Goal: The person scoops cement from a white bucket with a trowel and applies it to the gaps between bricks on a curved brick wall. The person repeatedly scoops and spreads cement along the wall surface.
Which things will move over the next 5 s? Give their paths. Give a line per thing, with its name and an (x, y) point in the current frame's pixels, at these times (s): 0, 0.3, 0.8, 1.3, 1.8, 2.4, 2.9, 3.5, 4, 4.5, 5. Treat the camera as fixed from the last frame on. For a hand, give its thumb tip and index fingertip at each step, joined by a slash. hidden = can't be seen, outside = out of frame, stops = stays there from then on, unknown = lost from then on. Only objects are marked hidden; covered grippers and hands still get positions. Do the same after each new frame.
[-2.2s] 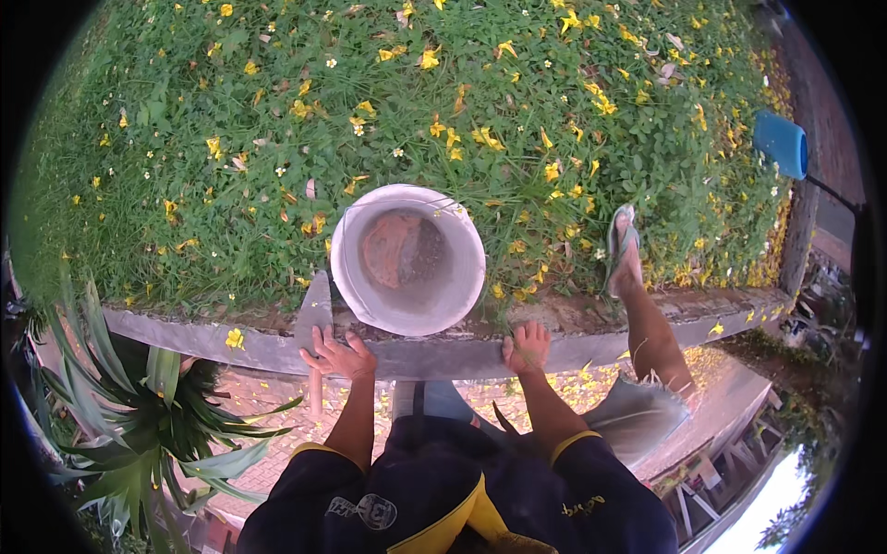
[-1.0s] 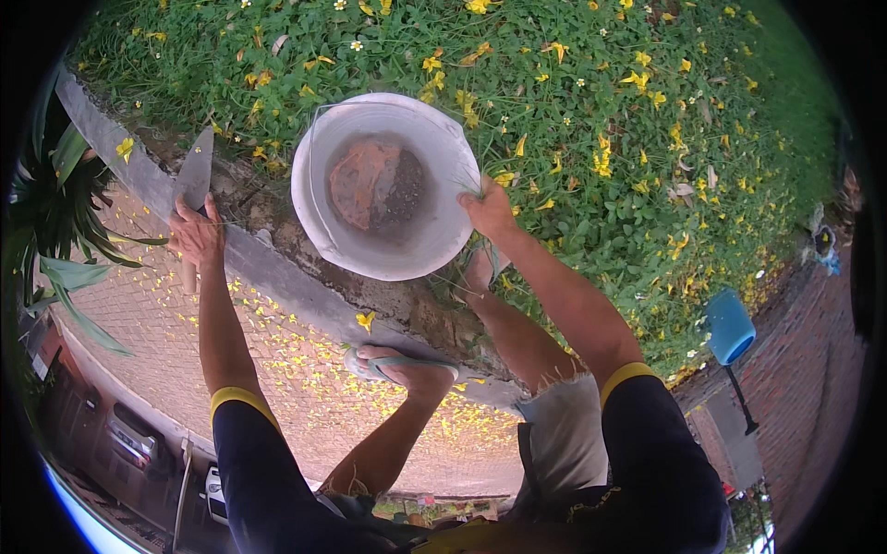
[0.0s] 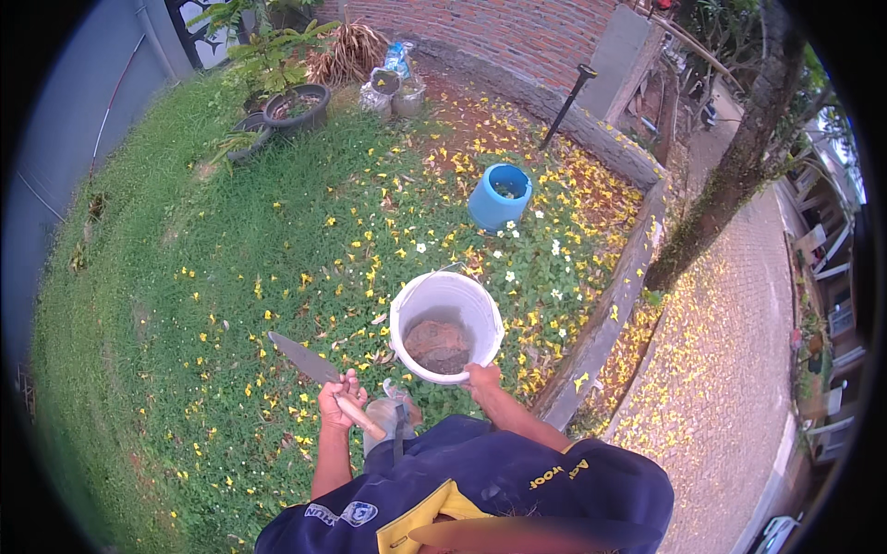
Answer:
white plastic bucket: (445, 327) (406, 255) (408, 176) (434, 106) (463, 84) (471, 64) (483, 91) (500, 95) (504, 95) (509, 98) (518, 93)
wooden-handled trowel: (319, 370) (347, 251) (380, 156) (419, 93) (458, 75) (465, 55) (478, 78) (495, 84) (498, 83) (508, 88) (527, 74)
left hand: (338, 386)/(339, 379) (359, 271)/(367, 268) (378, 173)/(379, 173) (418, 100)/(416, 103) (458, 82)/(456, 87) (464, 57)/(463, 59) (483, 77)/(481, 77) (497, 84)/(496, 84) (499, 82)/(498, 83) (507, 86)/(507, 88) (520, 88)/(517, 92)
right hand: (465, 365)/(473, 362) (429, 292)/(436, 291) (428, 204)/(433, 210) (425, 98)/(432, 100) (458, 82)/(462, 84) (527, 94)/(529, 100) (534, 95)/(542, 92) (533, 88)/(538, 87) (565, 106)/(567, 108) (532, 92)/(534, 95) (527, 80)/(526, 82)

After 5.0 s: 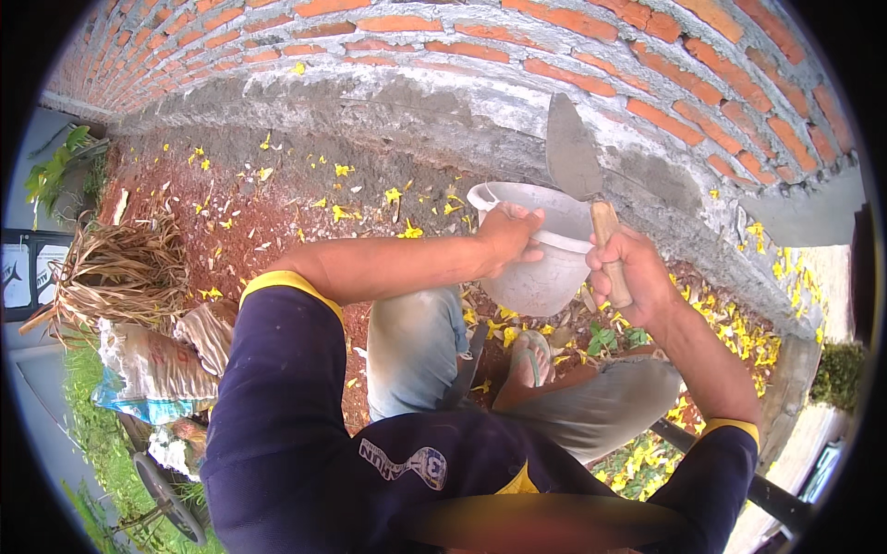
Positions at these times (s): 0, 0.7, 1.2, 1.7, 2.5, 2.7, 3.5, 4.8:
white plastic bucket: (538, 249) (530, 253) (513, 251) (514, 248) (432, 221) (385, 212) (372, 200) (294, 173)
wooden-handled trowel: (581, 172) (702, 229) (695, 239) (627, 220) (616, 174) (515, 150) (477, 111) (365, 94)
left hand: (542, 216)/(529, 215) (503, 218)/(501, 208) (476, 215)/(476, 211) (474, 211)/(472, 206) (374, 223)/(371, 217) (339, 223)/(335, 216) (330, 218)/(326, 220) (271, 194)/(269, 200)
right hand: (596, 244)/(586, 237) (709, 267)/(717, 246) (692, 293)/(707, 267) (667, 289)/(671, 251) (630, 228)/(632, 193) (567, 214)/(558, 177) (501, 155)/(498, 122) (403, 121)/(392, 98)

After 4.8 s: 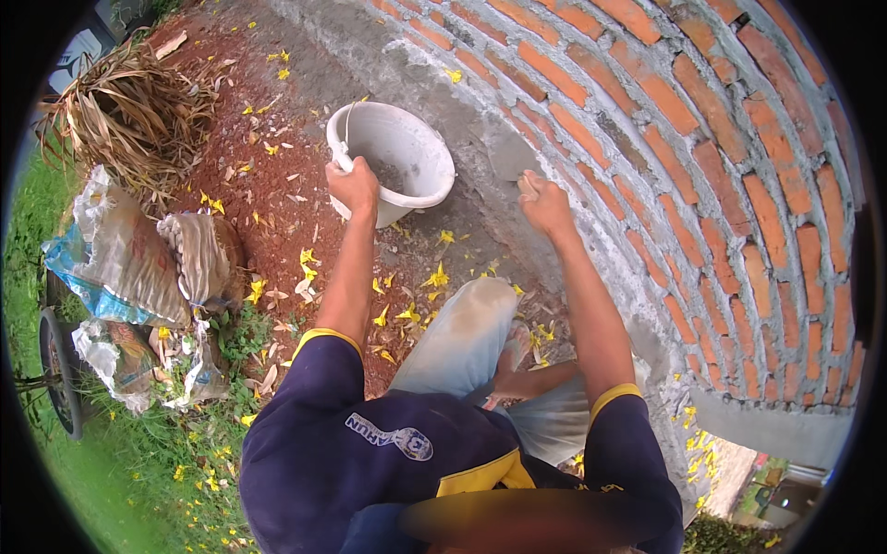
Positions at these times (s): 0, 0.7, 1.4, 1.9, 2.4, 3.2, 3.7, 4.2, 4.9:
white plastic bucket: (391, 161) (374, 144) (373, 142) (344, 153) (345, 113) (333, 92) (313, 72) (294, 58) (291, 58)
wooden-handled trowel: (510, 155) (451, 116) (472, 104) (505, 125) (463, 76) (398, 69) (396, 46) (377, 36) (362, 30)
left hand: (357, 164)/(349, 165) (343, 153)/(330, 157) (343, 155)/(327, 160) (314, 172)/(303, 163) (325, 113)/(302, 108) (318, 99)/(297, 98) (295, 78)/(280, 76) (278, 63)/(265, 63) (280, 63)/(263, 65)
right hand: (524, 202)/(526, 174) (488, 148)/(488, 126) (497, 148)/(498, 124) (540, 167)/(539, 141) (480, 116)/(478, 95) (434, 94)/(428, 74) (405, 73)/(408, 57) (384, 58)/(388, 43) (371, 49)/(371, 34)

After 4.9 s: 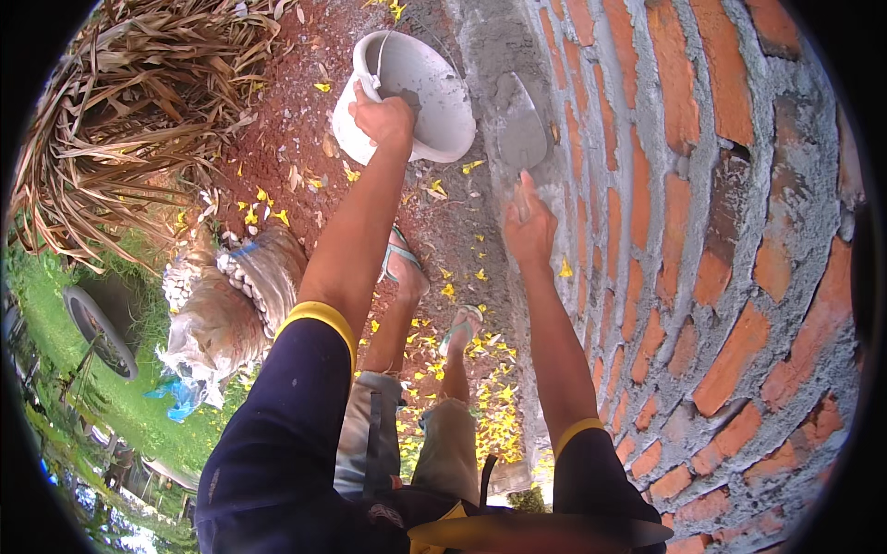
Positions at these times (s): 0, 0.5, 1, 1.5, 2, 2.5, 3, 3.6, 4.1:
white plastic bucket: (406, 97) (405, 100) (397, 98) (389, 95) (383, 52) outside stops
wooden-handled trowel: (523, 136) (529, 115) (519, 80) (528, 128) (478, 66) (515, 51) outside (502, 68) (511, 150)
left hand: (387, 106)/(360, 82) (399, 97)/(381, 67) (374, 93)/(362, 66) (361, 96)/(350, 73) (364, 47)/(354, 25) outside outside outside outside
right hand: (514, 198)/(528, 163) (527, 195)/(536, 157) (518, 144)/(530, 118) (520, 204)/(536, 168) (505, 135)/(514, 98) (500, 97)/(519, 73) (478, 59)/(494, 31) (489, 126)/(504, 117) (505, 206)/(520, 196)

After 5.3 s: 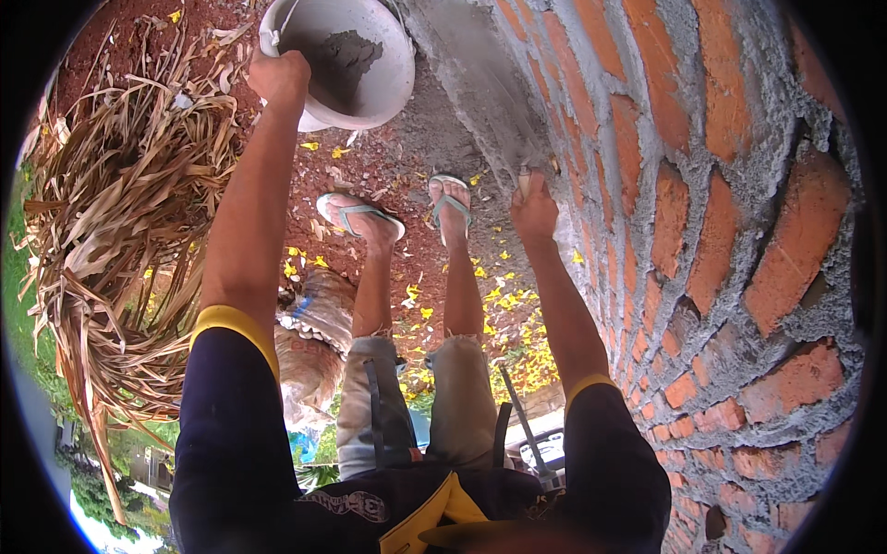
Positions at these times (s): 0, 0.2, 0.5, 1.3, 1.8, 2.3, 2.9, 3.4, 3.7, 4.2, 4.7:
white plastic bucket: (337, 61) (337, 59) (335, 59) (405, 148) (387, 153) (281, 248) (137, 185) (165, 18) outside outside outside
wooden-handled trowel: (516, 132) (548, 127) (536, 144) (483, 216) (455, 204) (530, 286) (509, 179) (424, 47) (419, 44) (392, 21) outside
left hand: (285, 56)/(270, 51) (283, 57)/(271, 51) (280, 58)/(269, 53) (392, 167)/(364, 139) (357, 173)/(336, 143) (252, 328)/(229, 294) (125, 262)/(115, 239) (124, 55)/(121, 41) outside outside outside
right hand: (518, 196)/(534, 170) (529, 205)/(545, 182) (522, 214)/(526, 196) (468, 271)/(478, 265) (475, 266)/(487, 251) (528, 344)/(544, 330) (480, 243)/(487, 244) (387, 115)/(408, 118) (360, 86)/(379, 93) (316, 60)/(340, 65) (294, 52)/(312, 53)

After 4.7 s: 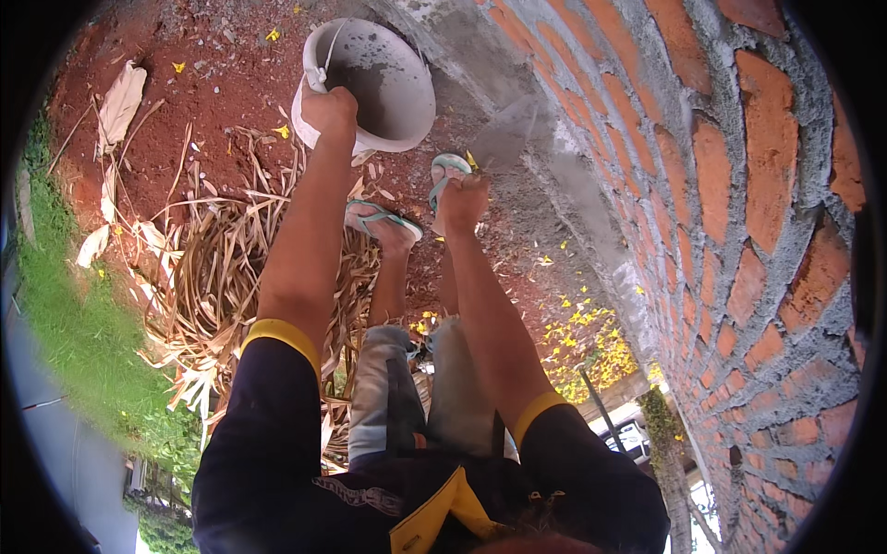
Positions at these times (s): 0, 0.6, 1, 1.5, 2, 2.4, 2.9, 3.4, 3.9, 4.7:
white plastic bucket: (366, 86) (361, 89) (363, 88) (358, 86) (353, 85) (352, 84) (352, 85) (351, 84) (351, 87) (346, 94)
wooden-handled trowel: (498, 140) (543, 195) (524, 172) (464, 105) (511, 83) (502, 52) (452, 83) (490, 101) (470, 103) (564, 213)
left hand: (332, 96)/(312, 79) (314, 98)/(301, 85) (319, 96)/(305, 80) (325, 93)/(307, 76) (313, 89)/(301, 80) (313, 89)/(301, 83) (306, 86)/(297, 80) (303, 87)/(295, 81) (303, 91)/(293, 84) (293, 104)/(284, 102)
right hand: (452, 195)/(466, 194) (473, 202)/(479, 207) (465, 196)/(477, 200) (464, 176)/(480, 169) (500, 145)/(514, 132) (512, 123)/(526, 106) (464, 153)/(479, 133) (489, 142)/(492, 141) (463, 158)/(474, 150) (531, 235)/(533, 243)

